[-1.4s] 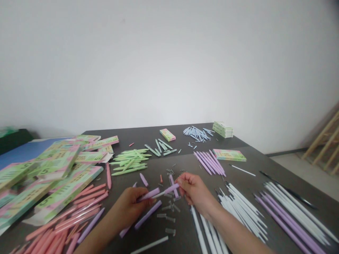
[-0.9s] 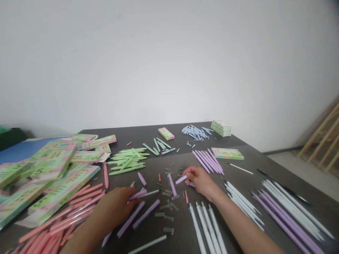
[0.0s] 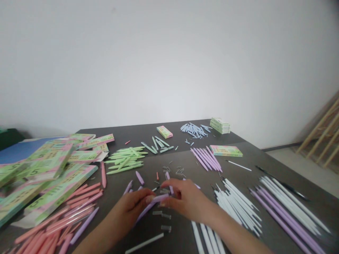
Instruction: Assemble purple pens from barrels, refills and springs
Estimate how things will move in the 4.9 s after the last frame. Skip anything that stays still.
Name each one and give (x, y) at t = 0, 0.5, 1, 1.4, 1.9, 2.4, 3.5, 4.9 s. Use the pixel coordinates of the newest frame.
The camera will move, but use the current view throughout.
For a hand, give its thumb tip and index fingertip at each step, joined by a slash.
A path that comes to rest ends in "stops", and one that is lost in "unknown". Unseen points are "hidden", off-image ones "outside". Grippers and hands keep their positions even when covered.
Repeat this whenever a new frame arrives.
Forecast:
purple pen barrel: (158, 200) (157, 190) (155, 192) (156, 195) (149, 192) (130, 187) (138, 198) (137, 201)
left hand: (153, 198)/(156, 205) (149, 190)/(149, 191) (144, 183)/(150, 183) (142, 186)/(157, 189) (140, 181)/(145, 186) (125, 175)/(129, 180) (157, 195)/(156, 208) (159, 200)/(157, 211)
right hand: (165, 196)/(163, 191) (166, 191)/(167, 197) (162, 190)/(164, 201) (161, 193)/(164, 206) (162, 195)/(157, 209) (162, 195)/(161, 207) (162, 194)/(165, 212) (161, 194)/(163, 216)

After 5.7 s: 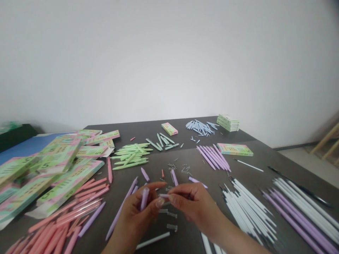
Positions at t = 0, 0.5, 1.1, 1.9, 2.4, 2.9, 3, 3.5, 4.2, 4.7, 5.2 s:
purple pen barrel: (144, 200) (144, 196) (148, 198) (155, 198) (162, 204) (153, 202) (153, 202) (149, 192) (160, 193) stops
small purple pen plunger: hidden hidden hidden hidden hidden hidden hidden (180, 242) (182, 220) stops
thin lilac clicker piece: (164, 196) (166, 196) (160, 208) (166, 204) hidden hidden hidden hidden hidden hidden hidden
left hand: (161, 192)/(164, 189) (142, 181)/(145, 179) (144, 186)/(145, 183) (148, 187)/(148, 186) (160, 195)/(163, 191) (156, 193)/(159, 188) (154, 193)/(158, 186) (148, 188)/(151, 181) (163, 196)/(154, 184) (161, 195)/(152, 189) (162, 195)/(151, 184)
right hand: (167, 196)/(164, 205) (170, 198)/(166, 208) (170, 213)/(167, 222) (173, 207)/(171, 215) (168, 215)/(167, 211) (170, 212)/(165, 196) (175, 203)/(169, 200) (188, 239)/(177, 237) (190, 223)/(176, 213) (189, 223)/(175, 211) (187, 222)/(176, 214)

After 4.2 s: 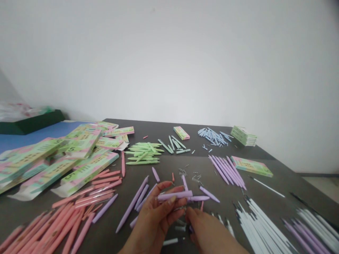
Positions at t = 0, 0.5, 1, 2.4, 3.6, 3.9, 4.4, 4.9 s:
purple pen barrel: (175, 195) (172, 195) (173, 194) (156, 179) (167, 226) stops
thin lilac clicker piece: hidden hidden hidden (193, 196) (201, 184) (205, 179) (209, 174) (208, 175)
left hand: (180, 199)/(170, 185) (179, 199)/(168, 190) (179, 199)/(167, 185) (161, 175)/(153, 168) (162, 197)/(159, 207) (144, 176)/(137, 187) (139, 191)/(133, 194) (149, 195)/(147, 195)
right hand: (201, 235)/(185, 220) (199, 235)/(183, 218) (197, 233)/(185, 221) (195, 191)/(189, 195) (203, 183)/(202, 186) (207, 182)/(205, 178) (212, 178)/(211, 175) (210, 178)/(208, 176)

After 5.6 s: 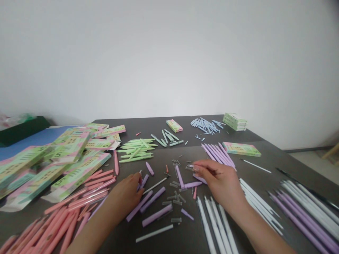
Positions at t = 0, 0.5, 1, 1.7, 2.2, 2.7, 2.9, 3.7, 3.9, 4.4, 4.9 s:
purple pen barrel: (144, 182) (148, 182) (159, 179) (161, 184) (165, 187) (171, 192) (167, 207) (160, 184) (160, 183) (156, 183) (156, 182)
thin lilac clicker piece: (192, 167) (187, 172) (186, 176) (184, 177) (183, 182) hidden hidden hidden hidden hidden hidden
left hand: (141, 188)/(141, 187) (145, 186)/(141, 191) (157, 186)/(157, 183) (157, 189)/(160, 186) (161, 192)/(163, 190) (174, 193)/(175, 197) (174, 193)/(180, 198) (165, 183)/(167, 184) (162, 184)/(158, 166) (158, 180)/(150, 167) (159, 180)/(150, 166)
right hand: (196, 167)/(192, 166) (190, 171)/(190, 168) (190, 176)/(188, 176) (189, 178)/(191, 173) (185, 184)/(185, 182) (183, 185)/(176, 178) (176, 192)/(170, 179) (203, 159)/(197, 158) (208, 164)/(202, 163) (206, 174)/(202, 173) (203, 169)/(198, 171)

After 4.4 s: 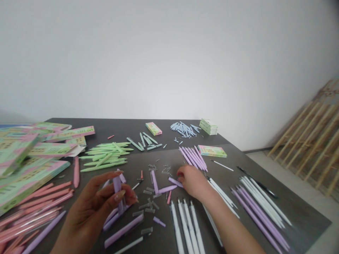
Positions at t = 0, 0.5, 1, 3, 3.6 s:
purple pen barrel: (119, 195) (121, 194) (128, 197) (137, 212) (134, 211)
white pen refill: hidden hidden hidden (153, 195) (144, 202)
left hand: (126, 191)/(118, 177) (127, 191)/(118, 175) (136, 197)/(133, 180) (140, 216)/(150, 210) (141, 211)/(148, 211)
right hand: (181, 178)/(178, 177) (178, 174)/(174, 176) (189, 178)/(183, 181) (163, 190)/(160, 191) (142, 206)/(135, 211)

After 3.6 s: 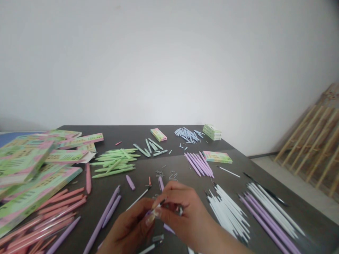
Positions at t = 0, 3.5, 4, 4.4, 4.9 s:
purple pen barrel: (150, 215) hidden hidden hidden (137, 214)
white pen refill: (159, 207) hidden (145, 193) (144, 191) (144, 188)
right hand: (158, 210)/(152, 215) (179, 211)/(177, 208) (176, 216)/(173, 215) (193, 181)/(186, 181) (194, 183)/(187, 184)

